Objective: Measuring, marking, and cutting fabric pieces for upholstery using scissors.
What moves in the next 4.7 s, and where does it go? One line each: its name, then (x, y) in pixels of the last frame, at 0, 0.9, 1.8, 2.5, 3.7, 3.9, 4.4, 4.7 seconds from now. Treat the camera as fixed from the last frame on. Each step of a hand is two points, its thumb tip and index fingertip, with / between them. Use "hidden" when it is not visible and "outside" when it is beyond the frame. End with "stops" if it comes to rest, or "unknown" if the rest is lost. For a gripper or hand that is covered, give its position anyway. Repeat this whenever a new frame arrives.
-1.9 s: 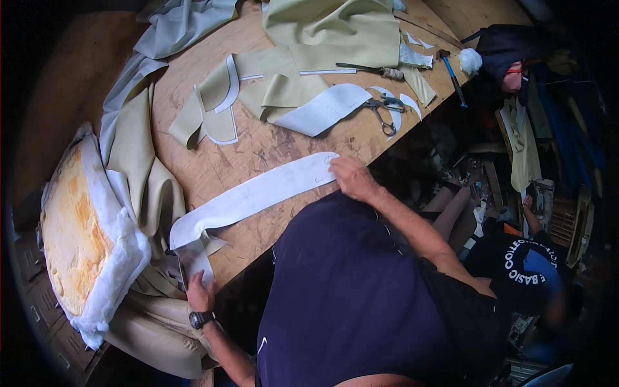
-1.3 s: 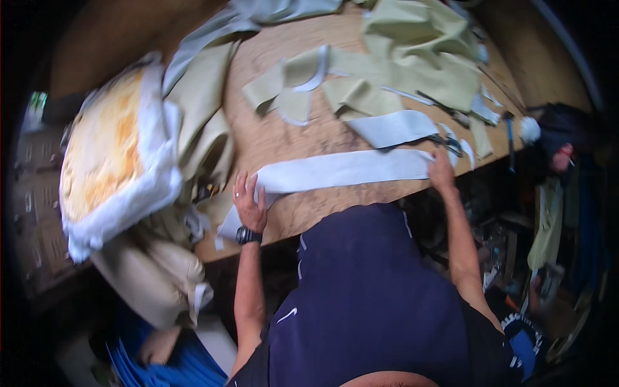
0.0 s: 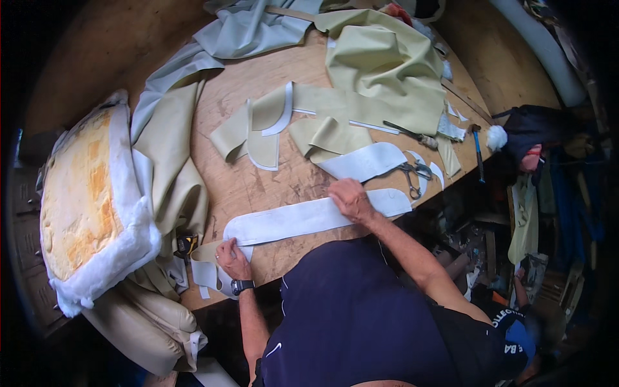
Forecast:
cream vinyl strip with white backing (template): (314, 215) (316, 213) (334, 226) (334, 226) (334, 226) (334, 226) hidden hidden
cream vinyl strip with white backing: (263, 126) (251, 93) (376, 197) (315, 213) (310, 212) (315, 209) stops
left hand: (234, 244)/(233, 240) (237, 242)/(233, 237) (292, 243)/(293, 236) (233, 233)/(232, 236) (230, 237)/(225, 235) (231, 234)/(227, 235) (220, 235)/(217, 237) (217, 234)/(214, 235)
right hand: (330, 199)/(330, 191) (276, 47)/(278, 56) (473, 141)/(460, 137) (412, 190)/(412, 187) (407, 194)/(409, 198) (411, 188)/(412, 191) (398, 204)/(402, 204) (396, 204)/(399, 204)

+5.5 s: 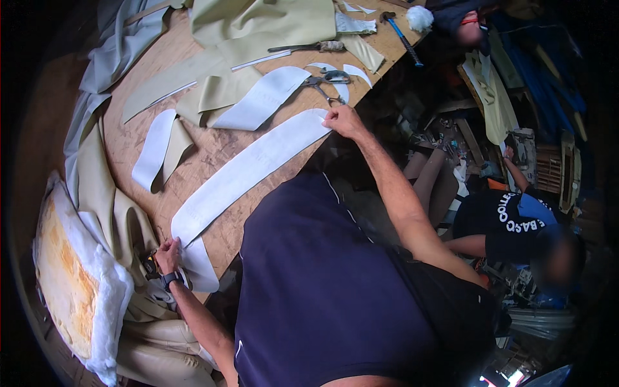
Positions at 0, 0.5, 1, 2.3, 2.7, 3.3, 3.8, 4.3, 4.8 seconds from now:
large metal scissors: (324, 82) (324, 82) (324, 82) (328, 78) (342, 84) (367, 160) (358, 170) (356, 161) (361, 160)
left hand: (176, 238)/(174, 240) (188, 234)/(185, 234) (186, 235)/(184, 235) (318, 143)/(323, 129) stops
right hand: (326, 123)/(329, 121) (340, 118)/(344, 116) (344, 118)/(348, 116) (341, 95)/(342, 83) (359, 99)/(354, 90) (369, 186)/(379, 190) (359, 190)/(362, 201) (350, 185)/(362, 191) (357, 183)/(373, 186)

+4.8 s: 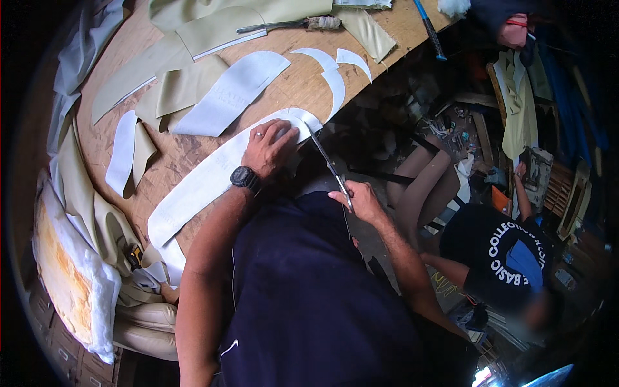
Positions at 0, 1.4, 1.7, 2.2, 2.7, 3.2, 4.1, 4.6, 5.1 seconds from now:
cream vinyl strip with white backing (template): hidden hidden hidden hidden hidden hidden (240, 156) (222, 170) (105, 206)
cream vinyl strip with white backing: (211, 178) (212, 171) (209, 173) (211, 174) (206, 173) (207, 185) (152, 208) (154, 240) (76, 216)
cream vinyl strip with white backing: (213, 99) (213, 99) (213, 99) (213, 99) (213, 99) (213, 99) (213, 99) (183, 98) (233, 62)
large metal scissors: (336, 174) (340, 137) (338, 127) (335, 118) (330, 106) (345, 64) (333, 58) stops
left hand: (287, 148)/(296, 128) (289, 150)/(297, 129) (290, 148)/(295, 130) (291, 150)/(297, 132) (289, 147)/(295, 129) (294, 148)/(297, 127) (151, 199)/(142, 190) (195, 200)/(177, 188) (94, 242)/(91, 237)
right hand: (330, 196)/(350, 199) (352, 166)/(372, 155) (352, 157)/(370, 143) (350, 146)/(365, 128) (350, 132)/(362, 114) (380, 78)/(371, 56) (275, 104)/(276, 97) (212, 109)/(210, 97) (263, 31)/(273, 25)

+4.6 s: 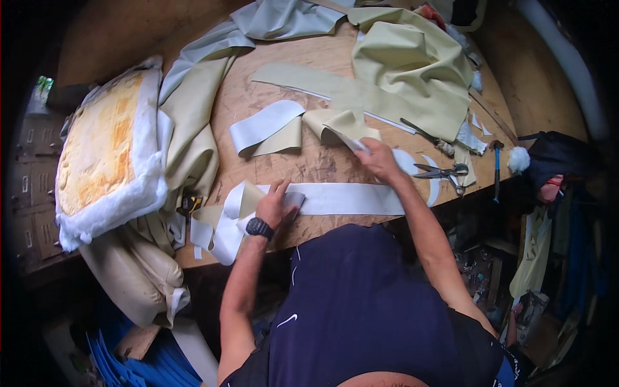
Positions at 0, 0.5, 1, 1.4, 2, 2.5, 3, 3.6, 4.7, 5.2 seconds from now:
cream vinyl strip with white backing (template): (334, 198) (219, 140) (267, 176) (329, 182) (205, 226) (244, 220) (227, 216) (254, 249) (330, 191) (315, 188)
cream vinyl strip with white backing: (242, 203) (200, 120) stops
cream vinyl strip with white backing: (343, 131) (396, 138) (378, 157) (378, 157) (311, 183) (336, 192) (325, 191) (325, 180) stops
left hand: (294, 204)/(289, 184) (181, 153)/(181, 146) (317, 222)/(325, 183) (220, 219)/(218, 206) (237, 250)/(223, 226) (248, 203)/(237, 206) (224, 203)/(226, 205) (306, 224)/(303, 225) (255, 207)/(245, 207) (233, 204)/(228, 204)
right hand: (359, 154)/(360, 145) (426, 134)/(429, 133) (328, 216)/(321, 206) (400, 171)/(398, 161) (375, 171)/(378, 164) (401, 191)/(405, 184) (404, 178)/(406, 178) (343, 210)/(336, 193) (418, 175)/(418, 172) (406, 175)/(409, 174)

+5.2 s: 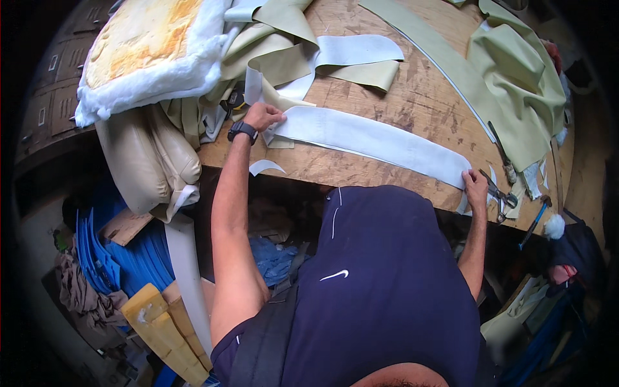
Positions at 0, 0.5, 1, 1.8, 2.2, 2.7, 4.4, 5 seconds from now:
cream vinyl strip with white backing (template): (377, 138) (372, 140) (376, 143) (376, 150) (388, 149) (364, 107) (359, 147) (372, 150)
left hand: (284, 118)/(278, 116) (282, 118)/(276, 117) (283, 132)/(276, 127) (275, 132)/(266, 128) (415, 175)/(419, 155) (293, 64)/(296, 37) (277, 127)/(273, 122) (271, 125)/(268, 121)
right hand: (464, 173)/(465, 174) (461, 176)/(464, 177) (462, 184)/(466, 185) (457, 182)/(457, 183) (457, 173)/(451, 172) (419, 190)/(415, 175) (445, 173)/(449, 177) (449, 169)/(451, 169)

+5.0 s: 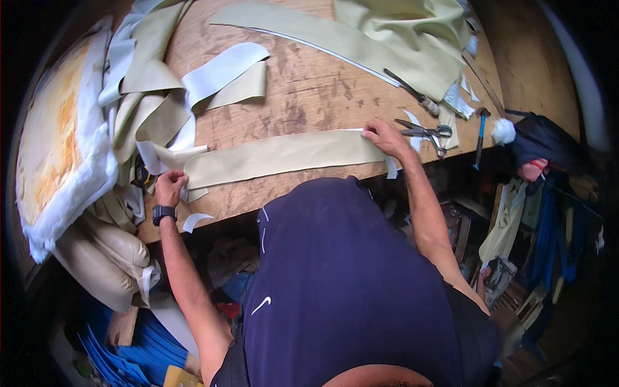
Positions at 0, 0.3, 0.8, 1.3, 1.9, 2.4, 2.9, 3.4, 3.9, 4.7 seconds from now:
cream vinyl strip with white backing (template): (280, 155) (283, 153) (282, 152) (286, 152) (279, 153) (284, 151) (281, 152) (284, 154) (292, 148) (286, 151)
large metal scissors: (428, 133) (428, 133) (428, 133) (428, 133) (428, 133) (421, 131) (424, 137) (397, 199) (381, 194) (378, 191)
white crescent vinyl offcut: (391, 167) (391, 167) (391, 167) (396, 167) (407, 160) hidden hidden hidden hidden hidden
left hand: (184, 178)/(181, 175) (181, 178)/(178, 175) (180, 176)/(177, 174) (188, 177)/(184, 172) (178, 176)/(171, 169) (354, 152)/(367, 144) stops
right hand: (364, 135)/(367, 133) (367, 133)/(367, 128) (382, 131)/(382, 123) (402, 176)/(403, 167) (404, 157)/(406, 155) (438, 145)/(437, 129) (436, 155)/(435, 147) (385, 223)/(391, 226) (364, 214)/(366, 221) (361, 209)/(366, 215)

